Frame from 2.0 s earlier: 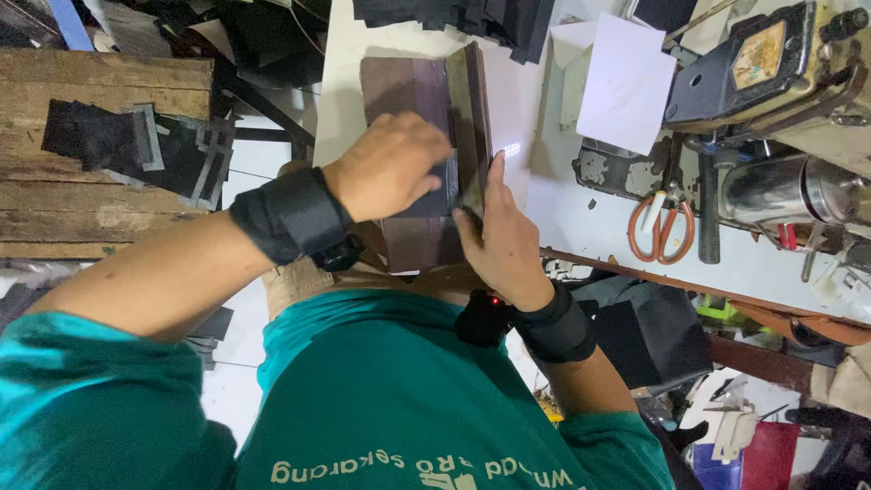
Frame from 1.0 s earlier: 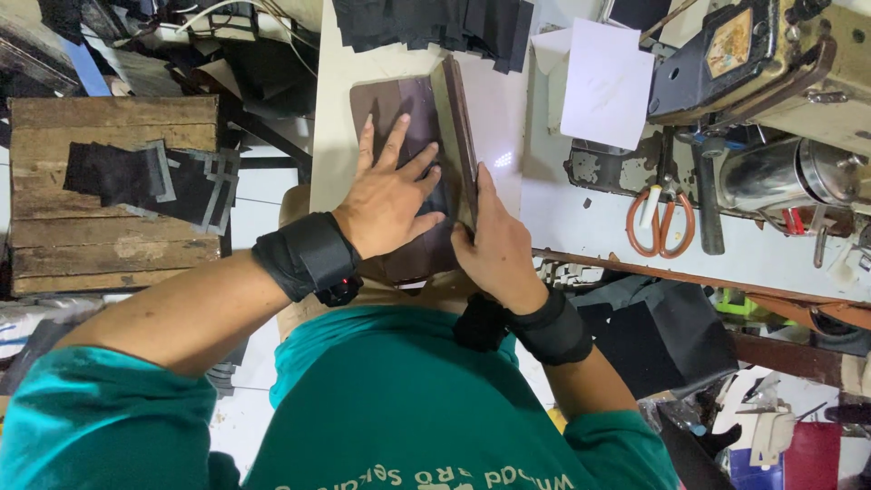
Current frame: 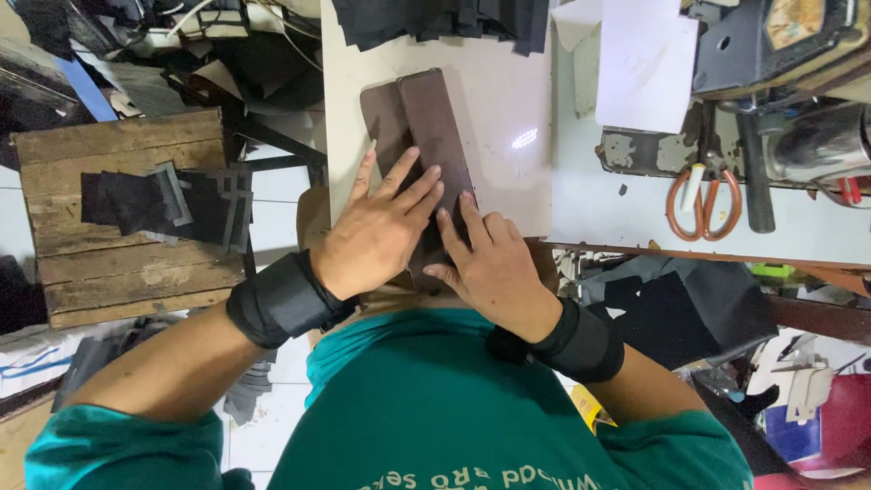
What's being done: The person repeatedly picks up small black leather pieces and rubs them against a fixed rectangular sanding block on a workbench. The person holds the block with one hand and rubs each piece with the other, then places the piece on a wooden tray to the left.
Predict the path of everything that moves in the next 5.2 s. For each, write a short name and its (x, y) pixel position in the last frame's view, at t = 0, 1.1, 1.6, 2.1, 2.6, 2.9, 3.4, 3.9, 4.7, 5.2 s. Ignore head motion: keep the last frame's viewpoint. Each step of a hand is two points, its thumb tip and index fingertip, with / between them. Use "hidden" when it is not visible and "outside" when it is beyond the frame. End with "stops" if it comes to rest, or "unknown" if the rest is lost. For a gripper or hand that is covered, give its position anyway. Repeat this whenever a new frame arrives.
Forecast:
brown hinged metal folding block: (426, 180) (437, 176) (447, 189) (442, 189) (449, 182) (461, 184) (465, 191) (457, 188) (442, 181) (450, 192)
small black leather piece: (425, 234) (422, 196) outside hidden hidden hidden hidden hidden hidden hidden
small black leather piece: (150, 199) (150, 199) (150, 199) (150, 199) (150, 199) (150, 199) (155, 215) (95, 205) (439, 217) (455, 209)
left hand: (418, 228)/(435, 187) (409, 211)/(398, 180) outside outside (142, 199)/(127, 189) (175, 211)/(143, 171) (187, 211)/(156, 168) (113, 187)/(98, 161) (446, 199)/(454, 151) (458, 224)/(459, 177)
right hand: (429, 274)/(444, 215) (493, 217)/(505, 164) (508, 221)/(515, 178) (504, 221)/(516, 179) (514, 218)/(513, 184) (524, 218)/(524, 186) (522, 226)/(522, 191) (519, 220)/(520, 186) (504, 227)/(518, 169) (478, 234)/(533, 171)

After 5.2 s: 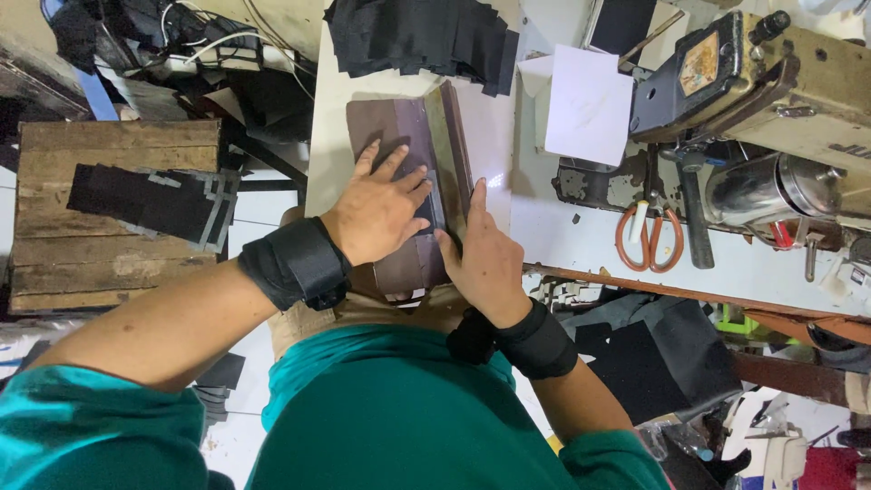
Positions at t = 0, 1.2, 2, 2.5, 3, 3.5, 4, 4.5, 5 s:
brown hinged metal folding block: (414, 193) (397, 192) (394, 195) (413, 191) (412, 197) (412, 208) (413, 207) (417, 204) (422, 205)
small black leather piece: (416, 207) (408, 222) (389, 216) (406, 211) (386, 185) (433, 30) hidden hidden hidden
left hand: (421, 226)/(425, 185) (412, 250)/(406, 209) (388, 237)/(399, 183) (397, 220)/(393, 168) (386, 163)/(378, 152) (427, 30)/(439, 40) (225, 78)/(224, 73) (172, 225)/(167, 203) (211, 236)/(212, 209)
right hand: (439, 235)/(487, 178) (419, 272)/(427, 200) (399, 280)/(408, 220) (462, 242)/(483, 180) (462, 237)/(483, 182) (468, 238)/(486, 186) (469, 236)/(488, 190) (477, 228)/(484, 187) (480, 227)/(489, 190)

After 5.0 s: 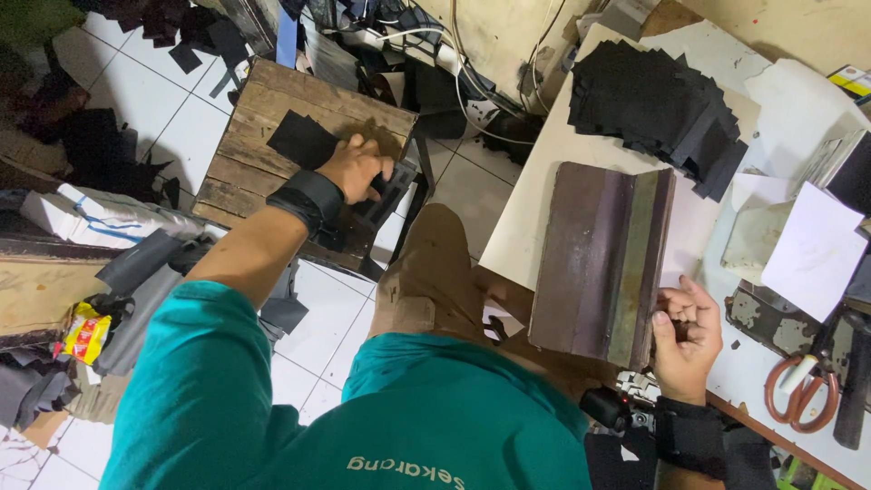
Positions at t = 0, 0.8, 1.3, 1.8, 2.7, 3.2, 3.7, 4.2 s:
brown hinged metal folding block: (602, 264) (599, 263) (600, 254) (610, 250) (594, 248) (610, 253) (619, 256) (618, 253)
small black leather piece: (365, 180) (352, 142) (337, 135) (338, 136) (383, 175) (592, 262) (608, 264) (615, 272)
left hand: (374, 200)/(385, 177) (347, 126)/(339, 123) (326, 113)/(314, 96) (324, 114)/(307, 106) (390, 146)/(384, 144) (618, 251)/(621, 234) (595, 291)/(618, 248) (611, 303)/(621, 250)
right hand: (659, 311)/(683, 282) (655, 307)/(676, 280) (656, 302)/(675, 277) (664, 297)/(682, 276) (650, 296)/(666, 273) (644, 310)/(676, 270) (620, 305)/(696, 272) (624, 310)/(697, 272)

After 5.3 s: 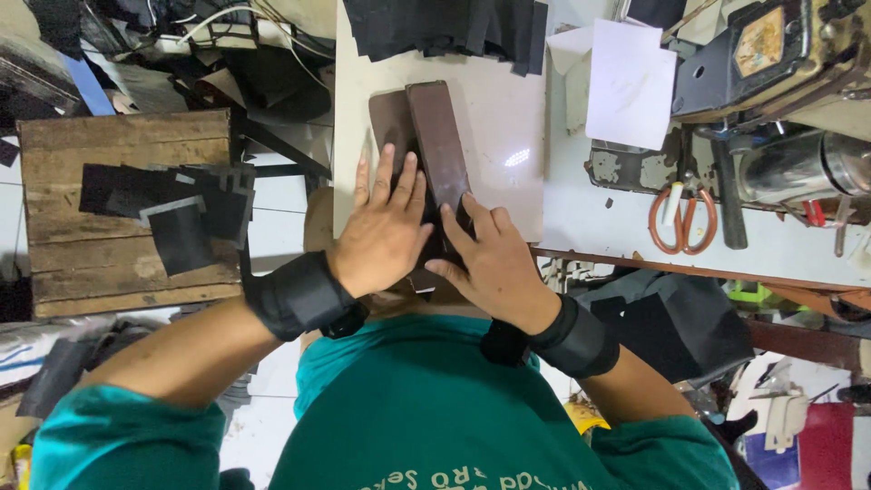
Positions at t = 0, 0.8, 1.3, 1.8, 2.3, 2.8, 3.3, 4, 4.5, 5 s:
brown hinged metal folding block: (425, 184) (435, 181) (441, 182) (450, 186) (443, 187) (439, 176) (450, 182) (436, 189) (442, 190) (445, 185)
small black leather piece: (427, 211) (434, 194) (439, 194) outside hidden hidden hidden hidden hidden hidden
small black leather piece: (178, 235) (178, 235) (178, 235) (178, 235) (178, 235) (178, 235) (186, 233) (294, 212) (435, 212) (454, 206)
left hand: (424, 229)/(418, 177) (423, 219)/(401, 152) (423, 221)/(407, 189) outside (337, 4)/outside (136, 214)/(119, 209) (168, 229)/(148, 204) (298, 207)/(300, 178) (446, 195)/(451, 155) (454, 236)/(453, 182)
right hand: (430, 269)/(445, 209) (486, 243)/(497, 182) (501, 226)/(515, 173) (507, 237)/(517, 182) (501, 235)/(512, 185) (502, 215)/(503, 179) (506, 218)/(511, 182) (497, 237)/(502, 188) (500, 243)/(518, 181) (474, 238)/(526, 178)

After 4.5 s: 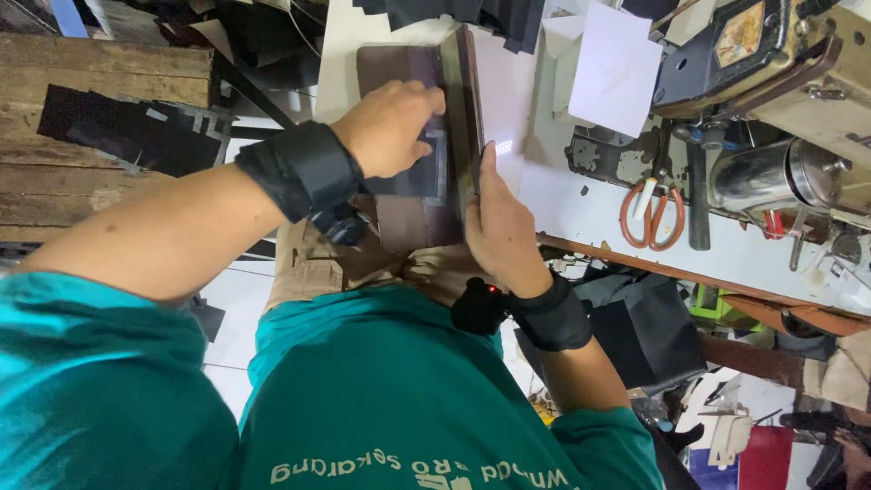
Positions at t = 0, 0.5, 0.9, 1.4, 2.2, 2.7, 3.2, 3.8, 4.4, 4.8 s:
brown hinged metal folding block: (422, 143) (425, 138) (424, 137) (417, 131) (425, 130) (429, 138) (427, 144) (432, 155) (428, 154) (438, 154)
small black leather piece: (414, 166) (433, 165) (436, 170) (434, 174) (421, 192) (422, 164) (417, 170) hidden hidden hidden
left hand: (425, 149)/(434, 111) (431, 193)/(434, 141) (440, 194)/(440, 140) (433, 199)/(436, 143) (416, 183)/(431, 151) (407, 186)/(395, 122) (405, 171)/(399, 148) unknown
right hand: (475, 204)/(496, 140) (450, 197)/(504, 137) (459, 197)/(502, 136) (456, 219)/(465, 144) (410, 233)/(437, 173) (485, 205)/(519, 139) (477, 192)/(509, 129) (486, 196)/(514, 142) (486, 196)/(503, 151) (492, 195)/(499, 156)

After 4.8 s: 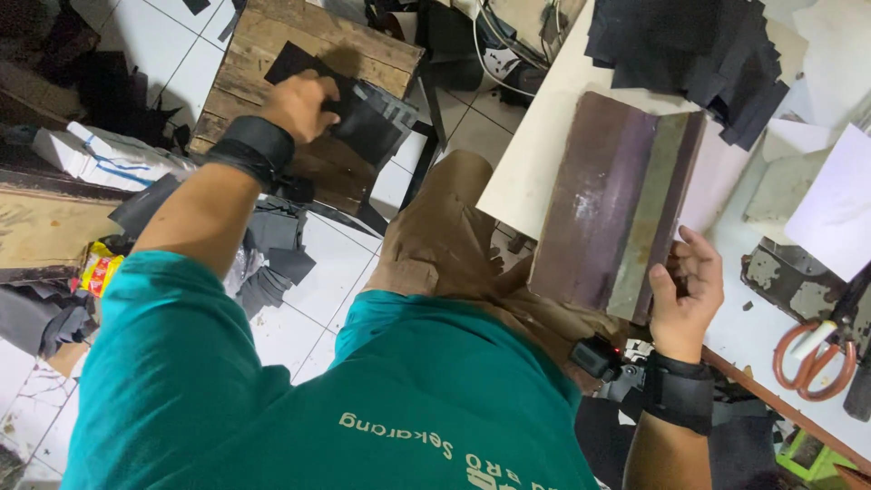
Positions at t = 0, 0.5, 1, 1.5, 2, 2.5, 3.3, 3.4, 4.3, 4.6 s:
brown hinged metal folding block: (616, 207) (624, 218) (632, 215) (633, 210) (617, 205) (628, 200) (643, 199) (641, 200) (654, 198) (634, 196)
small black leather piece: hidden (376, 133) (358, 127) (355, 125) (432, 132) (594, 225) (632, 220) (633, 225) (615, 236) (603, 247)
left hand: (334, 116)/(331, 97) (392, 156)/(412, 126) (370, 125)/(368, 118) (373, 133)/(372, 132) (424, 120)/(420, 112) (622, 201)/(637, 186) (616, 245)/(640, 207) (620, 253)/(643, 208) (599, 257)/(608, 218) (593, 239)/(631, 204)
right hand: (657, 266)/(683, 233) (665, 271)/(688, 240) (671, 269)/(689, 240) (671, 267)/(689, 238) (658, 261)/(677, 230) (662, 256)/(706, 218) (636, 260)/(727, 227) (637, 262)/(725, 227) (626, 285)/(668, 226) (594, 275)/(637, 235)

